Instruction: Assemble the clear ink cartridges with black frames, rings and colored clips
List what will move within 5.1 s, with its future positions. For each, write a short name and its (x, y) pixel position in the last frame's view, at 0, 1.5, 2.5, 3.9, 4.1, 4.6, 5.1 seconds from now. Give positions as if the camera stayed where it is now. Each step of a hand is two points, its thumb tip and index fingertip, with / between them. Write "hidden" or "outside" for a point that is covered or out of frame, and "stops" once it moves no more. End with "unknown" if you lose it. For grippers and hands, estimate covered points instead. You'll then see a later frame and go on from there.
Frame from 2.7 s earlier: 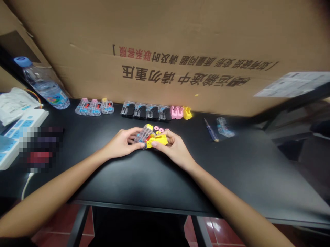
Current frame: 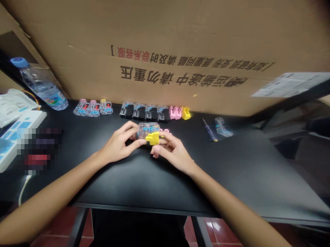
clear cartridge with yellow tip: (146, 130) (148, 127) (146, 127) (143, 125) (159, 114) (161, 112) (157, 110)
yellow clip: (153, 139) (161, 131) (161, 130) (150, 127) (166, 116) (167, 113) (163, 111)
left hand: (145, 142)/(144, 137) (141, 134)/(137, 140) (143, 137)/(135, 144) (144, 137)/(140, 146) (143, 138)/(140, 143) (142, 140)/(141, 145) (116, 121)/(114, 110)
right hand: (154, 145)/(149, 135) (166, 130)/(164, 137) (164, 131)/(166, 144) (154, 141)/(148, 134) (171, 123)/(166, 121) (172, 118)/(171, 121) (171, 119)/(168, 118)

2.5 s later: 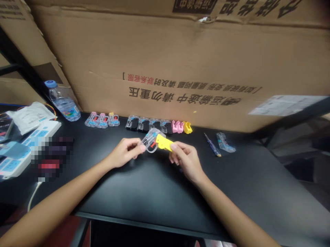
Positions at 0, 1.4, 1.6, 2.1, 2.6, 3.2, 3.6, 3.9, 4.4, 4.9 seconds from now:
clear cartridge with yellow tip: (150, 139) (147, 137) (162, 128) (164, 126) (160, 124) stops
yellow clip: (164, 143) (154, 139) (168, 130) (169, 127) (166, 126) stops
clear cartridge with yellow tip: (113, 120) (113, 120) (113, 120) (113, 120) (113, 117) (122, 133) (140, 149) (137, 145) (134, 145) (135, 141)
yellow clip: (188, 128) (188, 128) (188, 128) (188, 128) (188, 128) (188, 128) (188, 128) (187, 127) (199, 129) (180, 137)
left hand: (147, 148)/(140, 155) (148, 149)/(144, 157) (147, 150)/(144, 154) (146, 152)/(144, 157) (122, 133)/(121, 122) (128, 139)/(127, 137) (145, 160)/(144, 158) (144, 156)/(141, 157) (127, 136)/(135, 135) (114, 127)/(107, 119)
right hand: (167, 144)/(169, 157) (157, 152)/(152, 146) (173, 137)/(169, 134) (174, 132)/(173, 135) (173, 133)/(170, 132) (175, 134)/(173, 135) (175, 140)/(171, 139) (183, 137)/(187, 126) (197, 130)/(205, 125) (180, 139)/(184, 130)

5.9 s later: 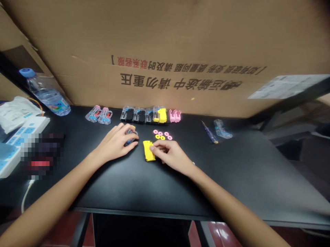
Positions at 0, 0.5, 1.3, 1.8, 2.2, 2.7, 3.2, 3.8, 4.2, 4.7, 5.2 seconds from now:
yellow clip: (149, 151) (147, 149) (147, 149) (146, 148) (147, 151) (148, 151) (147, 150) (147, 146) (151, 141) (145, 145) (143, 145)
yellow ring: (162, 138) (163, 138) (162, 146) (163, 149) (151, 146) hidden hidden hidden hidden hidden hidden
yellow ring: (158, 137) (158, 137) (158, 137) (158, 137) (158, 137) (158, 137) hidden hidden hidden (157, 136) (151, 146)
left hand: (137, 142)/(138, 139) (150, 161)/(148, 140) (147, 159)/(149, 141) (147, 158)/(150, 140) (149, 161)/(152, 142) (149, 160)/(152, 142) (149, 160)/(152, 142) (149, 157)/(149, 137) (148, 152)/(149, 132) (147, 155)/(148, 135) (146, 154)/(148, 136)
right hand: (150, 147)/(152, 154) (162, 139)/(164, 144) (161, 147)/(160, 146) (161, 151)/(158, 150) (151, 147)/(151, 145) (149, 148)/(150, 146) (150, 147)/(153, 141) (155, 146)/(149, 142) (152, 148)/(152, 143) (157, 142)/(153, 140) (153, 149)/(149, 148)

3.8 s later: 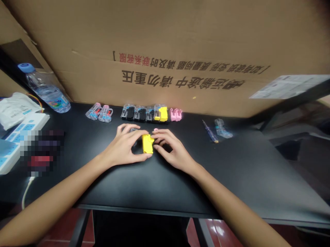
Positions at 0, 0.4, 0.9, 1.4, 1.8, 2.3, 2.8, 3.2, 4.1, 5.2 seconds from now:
clear cartridge with yellow tip: (133, 131) (133, 131) (133, 131) (133, 131) (133, 131) (133, 131) (133, 131) (133, 131) (133, 131) (138, 138)
yellow clip: (147, 144) (152, 140) (145, 143) (144, 143) (144, 143) (143, 141) (144, 143) (146, 143) (154, 150) (157, 140)
yellow ring: hidden hidden (157, 134) (151, 145) (150, 144) (150, 144) (149, 144) hidden hidden hidden
left hand: (149, 155)/(150, 135) (148, 150)/(150, 130) (148, 153)/(149, 134) (146, 152)/(148, 134) (146, 152)/(148, 134) (145, 151)/(148, 133) (148, 152)/(150, 134) (148, 153)/(152, 132) (148, 162)/(151, 136) (140, 149)/(143, 127)
right hand: (155, 145)/(150, 140) (152, 146)/(153, 141) (157, 140)/(154, 139) (154, 147)/(149, 146) (153, 147)/(148, 145) (154, 146)/(147, 145) (148, 146)/(147, 146) (148, 146)/(154, 142) (157, 150)/(149, 153) (152, 143)/(153, 134)

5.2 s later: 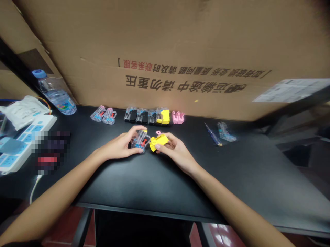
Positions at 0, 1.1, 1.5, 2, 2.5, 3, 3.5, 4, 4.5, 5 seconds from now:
clear cartridge with yellow tip: (141, 140) (148, 139) (147, 138) (148, 138) (148, 133) (147, 136) (150, 127) (138, 124) (145, 120) (145, 115)
yellow clip: (159, 142) (157, 145) (156, 145) (159, 142) (156, 140) (154, 140) (162, 131) (144, 127) (151, 123) (151, 116)
left hand: (143, 151)/(146, 130) (147, 149)/(151, 136) (147, 150)/(151, 137) (146, 148)/(150, 127) (148, 144)/(147, 142) (150, 146)/(142, 147) (144, 134)/(140, 142) (140, 130)/(137, 139) (140, 132)/(145, 131) (143, 138)/(146, 139)
right hand: (154, 145)/(156, 137) (151, 147)/(153, 139) (151, 148)/(153, 139) (156, 140)/(155, 134) (161, 140)/(151, 140) (150, 145)/(150, 146) (163, 134)/(161, 141) (152, 147)/(152, 134) (153, 134)/(149, 128) (153, 132)/(148, 126)

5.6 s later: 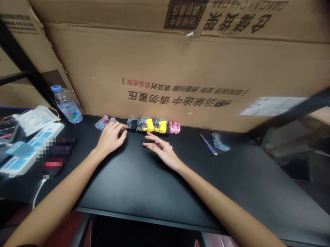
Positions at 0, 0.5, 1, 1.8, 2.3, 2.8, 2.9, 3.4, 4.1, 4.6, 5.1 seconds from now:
clear cartridge with pink tip: (112, 121) (118, 124) (123, 139) (127, 139) stops
pink clip: (177, 128) (177, 128) (182, 132) (157, 143) (148, 153) (147, 155) (147, 155) (148, 156) (149, 159) (148, 157) (148, 154)
pink ring: (170, 147) (170, 147) (170, 147) (170, 147) (170, 147) (167, 148) (163, 148) (163, 153) (153, 154) hidden hidden
left hand: (126, 131)/(127, 130) (122, 132)/(122, 124) (125, 133)/(121, 138) (148, 152)/(148, 135) (147, 159)/(151, 145) (147, 162)/(149, 147) (147, 163)/(149, 147) (148, 165)/(151, 148) (149, 167)/(153, 152) (147, 165)/(153, 150) (147, 157)/(150, 151)
right hand: (148, 145)/(144, 138) (182, 129)/(178, 128) (182, 132)/(181, 133) (158, 143)/(161, 130) (172, 135)/(170, 135) (171, 151)/(170, 150) (170, 153)/(169, 152) (160, 152)/(162, 152) (149, 155)/(152, 153) (150, 152)/(151, 147) (149, 159)/(148, 154)

